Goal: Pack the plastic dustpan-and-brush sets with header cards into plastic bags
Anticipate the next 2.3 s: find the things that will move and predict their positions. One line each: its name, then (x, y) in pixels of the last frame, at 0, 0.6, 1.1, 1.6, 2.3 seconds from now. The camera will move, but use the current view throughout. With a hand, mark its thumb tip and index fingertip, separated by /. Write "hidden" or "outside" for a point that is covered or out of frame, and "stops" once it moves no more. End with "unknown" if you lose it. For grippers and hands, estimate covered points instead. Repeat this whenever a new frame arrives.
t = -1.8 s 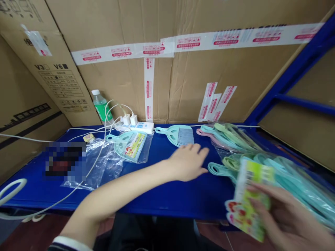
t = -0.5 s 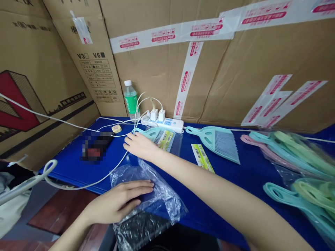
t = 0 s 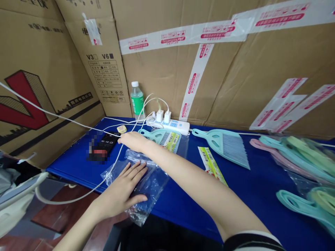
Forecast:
clear plastic bag: (140, 185) (128, 164) (131, 156) stops
teal hand brush: (224, 145) (224, 145) (224, 145) (235, 135) (222, 136)
teal plastic dustpan: (220, 150) (220, 150) (220, 150) (231, 142) (222, 147)
left hand: (149, 197)/(149, 170) (121, 159)/(126, 153) (195, 140)/(197, 140) (217, 136)/(216, 129) (210, 142)/(206, 137)
right hand: (125, 143)/(120, 144) (217, 148)/(209, 143) (240, 161)/(234, 149) (240, 150)/(233, 144) (216, 143)/(220, 153)

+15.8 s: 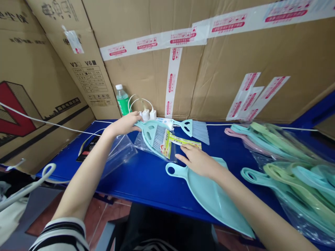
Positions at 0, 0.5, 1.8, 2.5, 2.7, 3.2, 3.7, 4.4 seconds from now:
teal hand brush: (153, 135) (141, 133) (149, 152) (171, 153) (175, 154) (203, 154) (218, 160) (204, 176)
teal plastic dustpan: (150, 144) (138, 144) (149, 167) (168, 171) (172, 172) (200, 175) (213, 178) (201, 196)
clear plastic bag: (153, 141) (151, 139) (153, 157) (171, 159) (173, 158) (143, 136) (107, 143) (130, 151)
yellow-green header card: (166, 144) (169, 135) (172, 138) hidden hidden hidden hidden hidden
left hand: (140, 129)/(141, 125) (124, 136)/(123, 130) (126, 153)/(126, 148) (147, 153)/(138, 132) (154, 161)/(139, 132) (121, 144)/(118, 131) (99, 156)/(90, 141) (171, 176)/(176, 169)
right hand: (175, 154)/(176, 150) (174, 146)/(167, 142) (171, 140)/(166, 138) (186, 147)/(186, 147) (190, 147)/(189, 147) (216, 146)/(208, 138) (236, 148)/(223, 139) (231, 163)/(217, 151)

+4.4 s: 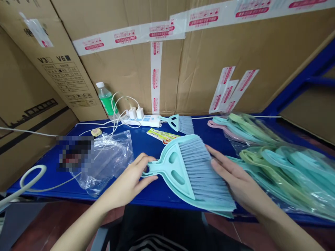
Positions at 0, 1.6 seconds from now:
teal hand brush: (187, 170) (198, 134)
teal plastic dustpan: (184, 190) (186, 165)
left hand: (156, 174)/(161, 166) (155, 160)/(156, 154)
right hand: (209, 155)/(199, 144) (210, 145)/(214, 159)

